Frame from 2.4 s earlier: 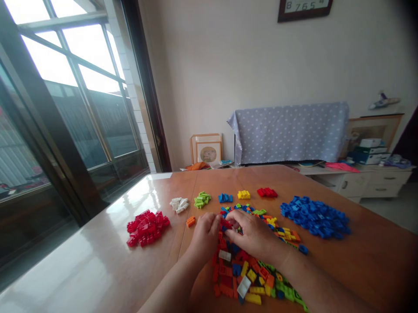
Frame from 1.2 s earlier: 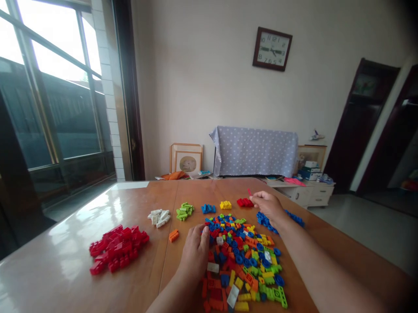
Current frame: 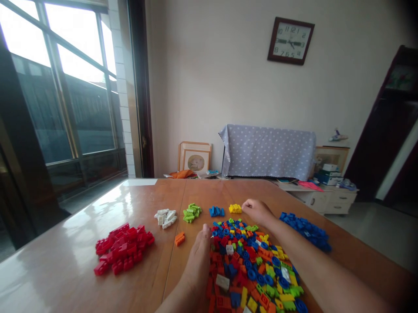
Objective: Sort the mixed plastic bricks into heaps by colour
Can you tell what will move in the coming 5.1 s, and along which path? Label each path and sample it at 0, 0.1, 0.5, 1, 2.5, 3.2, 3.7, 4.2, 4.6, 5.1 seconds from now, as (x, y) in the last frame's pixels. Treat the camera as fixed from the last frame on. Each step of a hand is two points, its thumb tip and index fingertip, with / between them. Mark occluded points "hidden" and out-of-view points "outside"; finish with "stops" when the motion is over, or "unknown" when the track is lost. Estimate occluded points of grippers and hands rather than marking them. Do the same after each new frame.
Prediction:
left hand: (205, 228)/(216, 230) (204, 227)/(214, 229) (207, 228)/(218, 234) (208, 228)/(217, 238) (207, 245)/(209, 243) (185, 248)/(191, 244) (197, 250)/(202, 250) (198, 252)/(202, 252) (209, 247)/(213, 249) (233, 257)/(230, 256)
right hand: (245, 208)/(244, 211) (236, 214)/(236, 217) (225, 228)/(225, 229) (239, 228)/(237, 228) (233, 239)/(227, 234) (250, 226)/(244, 222) (248, 235)/(240, 227) (251, 240)/(243, 237) (246, 236)/(245, 236) (235, 257)/(232, 261)

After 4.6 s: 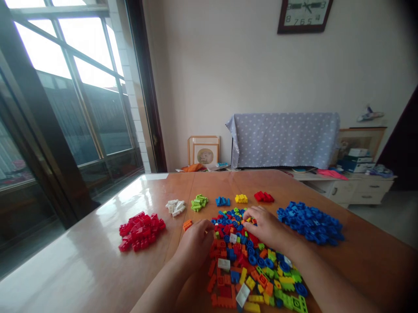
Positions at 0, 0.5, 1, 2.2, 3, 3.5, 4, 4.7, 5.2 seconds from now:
white square brick: (233, 238) (233, 238) (233, 238) hidden (226, 237) (180, 208) hidden hidden hidden
left hand: (210, 232)/(214, 234) (229, 240)/(228, 240) (177, 225)/(177, 224) (201, 235)/(208, 231) (229, 245)/(229, 239) (185, 209)/(181, 208) (174, 197)/(170, 196) (176, 191)/(174, 189) (215, 224)/(216, 222)
right hand: (247, 223)/(246, 223) (233, 241)/(229, 244) (237, 230)/(232, 228) (234, 240)/(231, 239) (229, 236)/(230, 235) (238, 225)/(235, 225) (251, 213)/(248, 217) (256, 209)/(252, 212) (242, 239)/(242, 234)

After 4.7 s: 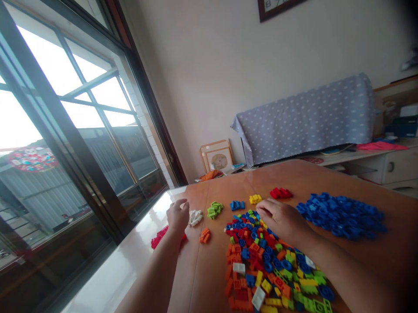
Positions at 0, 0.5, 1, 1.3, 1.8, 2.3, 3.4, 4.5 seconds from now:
dark blue brick: hidden hidden hidden hidden hidden hidden (243, 232) (311, 196)
left hand: (188, 204)/(187, 202) (224, 230)/(227, 227) (229, 238)/(234, 238) (232, 239)/(237, 234) (242, 246)/(244, 244) (239, 235)/(237, 237) (238, 231)/(239, 223) (230, 225)/(231, 221)
right hand: (262, 211)/(259, 214) (251, 242)/(252, 237) (256, 232)/(258, 237) (261, 228)/(263, 232) (250, 246)/(250, 241) (249, 239)/(245, 236) (245, 238)/(240, 231) (309, 199)/(303, 193)

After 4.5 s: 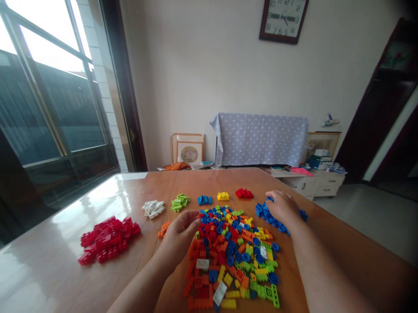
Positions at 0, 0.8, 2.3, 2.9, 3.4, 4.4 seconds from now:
left hand: (204, 219)/(203, 216) (203, 231)/(206, 232) (208, 240)/(208, 230) (212, 239)/(211, 234) (202, 220)/(202, 218) (209, 194)/(206, 195)
right hand: (268, 201)/(264, 196) (236, 237)/(231, 234) (218, 237)/(213, 231) (216, 237)/(215, 236) (237, 208)/(234, 208) (244, 199)/(241, 203)

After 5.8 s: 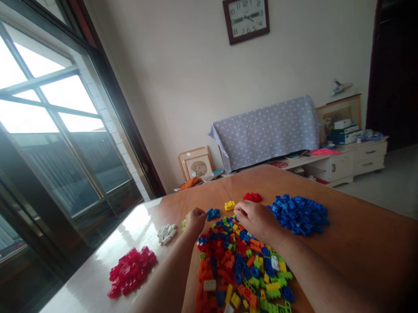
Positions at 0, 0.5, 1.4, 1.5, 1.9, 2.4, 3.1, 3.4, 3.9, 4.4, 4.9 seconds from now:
left hand: (206, 216)/(205, 217) (209, 213)/(208, 216) (207, 214)/(207, 212) (207, 213)/(208, 211) (209, 215)/(212, 211) unknown
right hand: (239, 211)/(238, 215) (240, 209)/(240, 214) (239, 210)/(239, 215) (239, 210)/(239, 215) (240, 209)/(239, 213) (241, 209)/(240, 213) (243, 214)/(240, 216) (244, 218)/(237, 214) (241, 217)/(235, 214) (228, 226)/(227, 221) (227, 226)/(225, 216)

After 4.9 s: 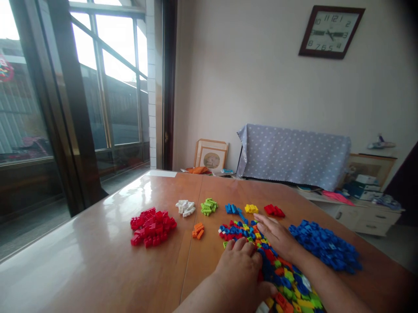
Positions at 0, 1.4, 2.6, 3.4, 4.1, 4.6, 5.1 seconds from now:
long light blue brick: (242, 217) (242, 217) (239, 209) hidden hidden hidden hidden
left hand: (282, 291)/(266, 264) (277, 287)/(260, 258) (276, 286)/(261, 259) (264, 271)/(257, 264) (248, 257)/(250, 253) (243, 238)/(245, 244) (229, 228)/(234, 228)
right hand: (260, 225)/(254, 215) (238, 208)/(239, 209) (242, 213)/(242, 211) (260, 221)/(255, 220) (302, 233)/(300, 236) (286, 239)/(283, 238) (271, 259)/(267, 252)

